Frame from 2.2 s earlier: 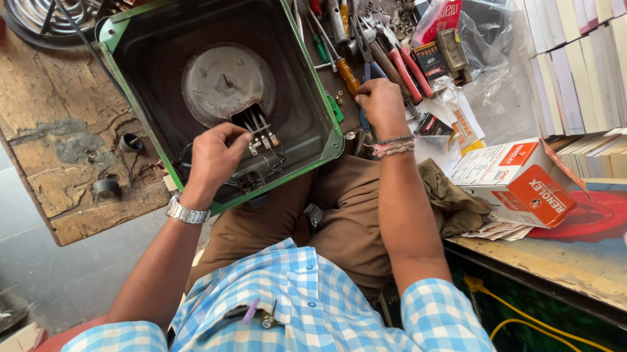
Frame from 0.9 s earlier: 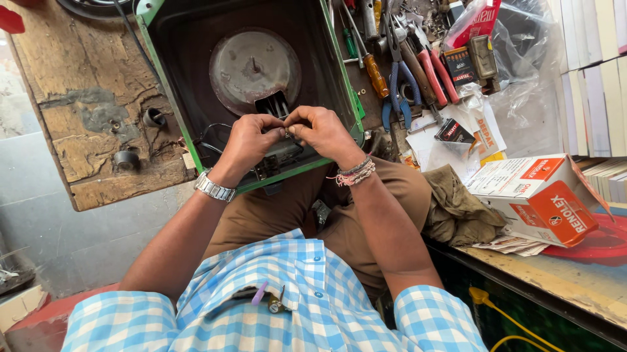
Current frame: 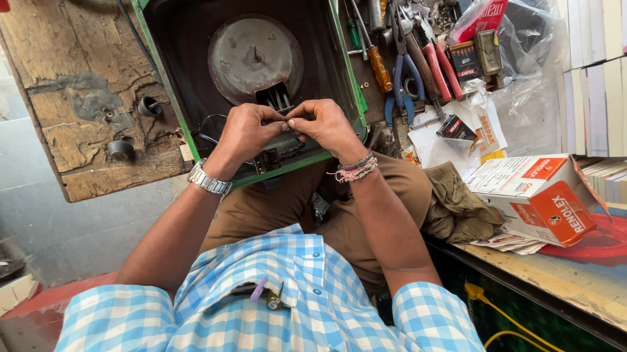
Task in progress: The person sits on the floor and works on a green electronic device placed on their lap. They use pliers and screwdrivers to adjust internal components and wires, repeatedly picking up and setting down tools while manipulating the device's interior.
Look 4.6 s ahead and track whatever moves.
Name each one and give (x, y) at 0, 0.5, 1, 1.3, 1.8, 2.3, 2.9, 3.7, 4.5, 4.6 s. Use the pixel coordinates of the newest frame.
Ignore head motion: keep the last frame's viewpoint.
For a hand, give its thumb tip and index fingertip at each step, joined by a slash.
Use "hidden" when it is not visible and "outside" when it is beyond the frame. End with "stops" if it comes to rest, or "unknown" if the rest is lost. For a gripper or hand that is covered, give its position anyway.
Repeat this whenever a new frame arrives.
orange-handled screwdriver: (374, 56) (374, 56) (374, 56) (374, 56) (374, 56) (374, 56) (374, 51) (342, 122) (315, 130) (316, 130)
left hand: (285, 123)/(283, 116) (276, 120)/(275, 114) (275, 126)/(276, 118) (278, 134)/(281, 124) (283, 140)/(288, 132) (280, 136)/(283, 128) (280, 136)/(281, 129) (288, 130)/(290, 124) stops
right hand: (291, 122)/(287, 119) (288, 125)/(290, 119) (287, 127)/(288, 122) (288, 128)/(290, 122) (291, 136)/(300, 128) (321, 111)/(328, 106) (378, 68)/(390, 50) (345, 125)/(367, 90) (308, 147)/(309, 117) (304, 144)/(314, 107)

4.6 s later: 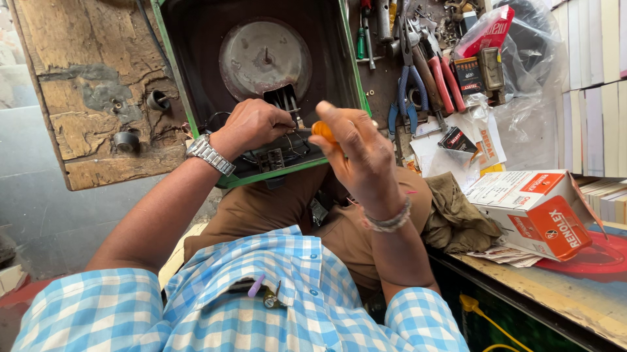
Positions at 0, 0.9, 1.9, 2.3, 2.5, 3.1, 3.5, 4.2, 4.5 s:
orange-handled screwdriver: (320, 130) (346, 127) (322, 131) (291, 138) (259, 143) (264, 132) (263, 141) (267, 141) (269, 134)
left hand: (290, 131)/(292, 125) (291, 128)/(294, 122) (287, 130)/(292, 124) (270, 133)/(276, 127) (258, 137)/(267, 131) stops
right hand: (311, 139)/(324, 102) (352, 134)/(359, 107) (322, 145)/(323, 113) (287, 146)/(291, 117) (261, 153)/(250, 120) (258, 136)/(253, 92) (255, 146)/(255, 107) (259, 151)/(256, 107) (256, 142)/(256, 100)

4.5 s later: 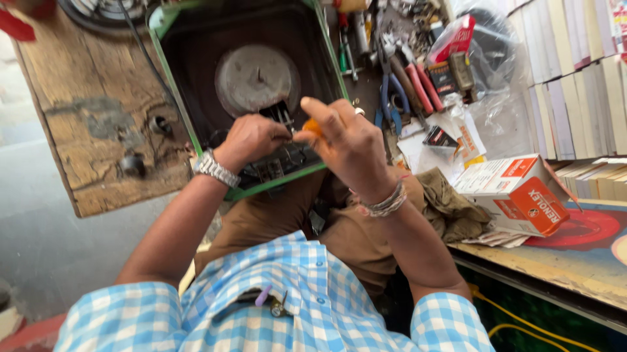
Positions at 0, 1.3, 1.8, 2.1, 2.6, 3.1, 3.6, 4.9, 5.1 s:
orange-handled screwdriver: (310, 126) (310, 112) (298, 117) (305, 113) (312, 114) (306, 117) (297, 116) (297, 111) (296, 116)
right hand: (298, 134)/(303, 99) (296, 119)/(305, 74) (292, 121)/(283, 85) (297, 125)/(286, 87) (296, 121)/(291, 84) (295, 124)/(290, 84) (295, 124)/(277, 86) (289, 113)/(288, 85) (292, 122)/(281, 100)

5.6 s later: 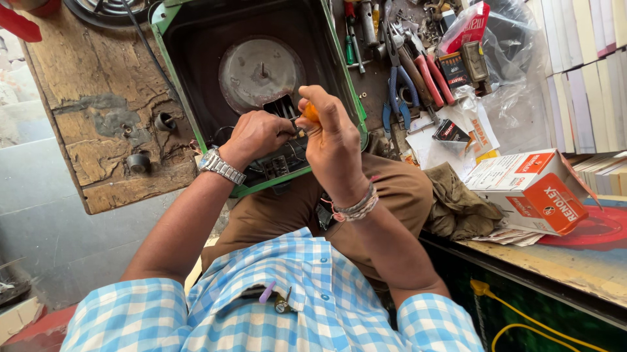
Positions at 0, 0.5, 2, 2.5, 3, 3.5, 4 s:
orange-handled screwdriver: (310, 113) (295, 117) (369, 59) stops
left hand: (289, 137)/(292, 132) (289, 140)/(291, 134) (299, 148)/(290, 145) (304, 141)/(298, 141) (297, 131)/(295, 141) (310, 132)/(306, 139) (303, 134)/(302, 132)
right hand: (306, 113)/(301, 88) (304, 123)/(276, 104) (382, 84)/(380, 73) (326, 139)/(327, 133) (308, 155)/(308, 137) (315, 144)/(320, 136) (316, 149)/(316, 139)

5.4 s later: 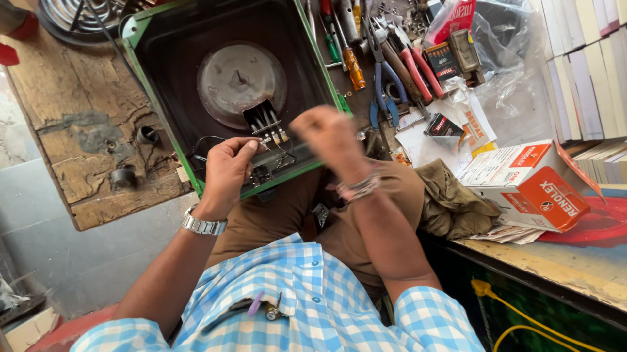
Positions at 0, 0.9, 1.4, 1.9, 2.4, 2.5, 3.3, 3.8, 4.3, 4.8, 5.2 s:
red-handled pliers: (409, 57) (401, 54) (462, 39) (321, 184) (287, 198) (284, 197) (264, 186) (254, 194) (310, 185) (284, 176) (285, 171)
left hand: (254, 143)/(261, 144) (265, 159)/(270, 151) (263, 153)/(268, 147) (263, 155)/(269, 148) (246, 168)/(262, 144) (241, 165)/(254, 141) (208, 153)/(224, 137) (243, 162)/(248, 156) (244, 158)/(249, 157) (247, 157)/(252, 155) (250, 152)/(253, 150)
right hand: (300, 124)/(303, 123) (397, 65)/(412, 64) (441, 65)/(450, 59) (328, 217)/(312, 192) (301, 241)/(290, 203) (298, 237)/(288, 200) (279, 224)/(268, 198) (267, 239)/(261, 223) (318, 223)/(306, 196) (309, 206)/(292, 177) (311, 203)/(289, 172)

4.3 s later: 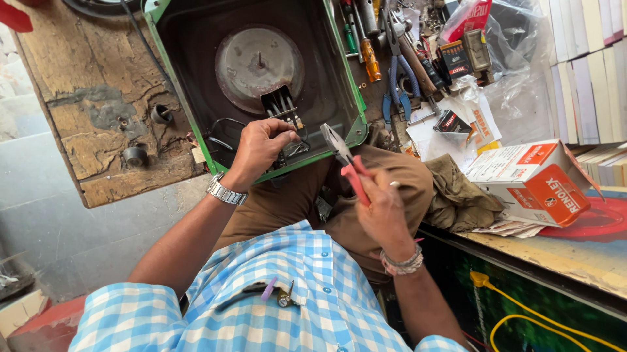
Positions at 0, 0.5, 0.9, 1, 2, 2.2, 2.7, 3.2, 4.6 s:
red-handled pliers: (349, 164) (331, 154) (336, 147) (347, 138) (435, 69) (439, 82) stops
small beige wire sleeve: hidden hidden hidden hidden hidden (267, 129) (292, 118) (300, 113) (312, 130)
left hand: (292, 134)/(295, 134) (295, 134)/(297, 132) (299, 129)/(300, 128) (300, 127)/(299, 127) (286, 111)/(286, 108) (265, 111)/(269, 98) (290, 100)/(288, 83) (299, 95)/(300, 74) (309, 120)/(308, 118)
right hand: (357, 200)/(347, 174) (354, 182)/(341, 153) (358, 178)/(342, 147) (370, 168)/(352, 137) (414, 98)/(420, 76) (353, 109)/(355, 95) (320, 142)/(323, 127) (318, 139)/(319, 129) (324, 142)/(329, 128)

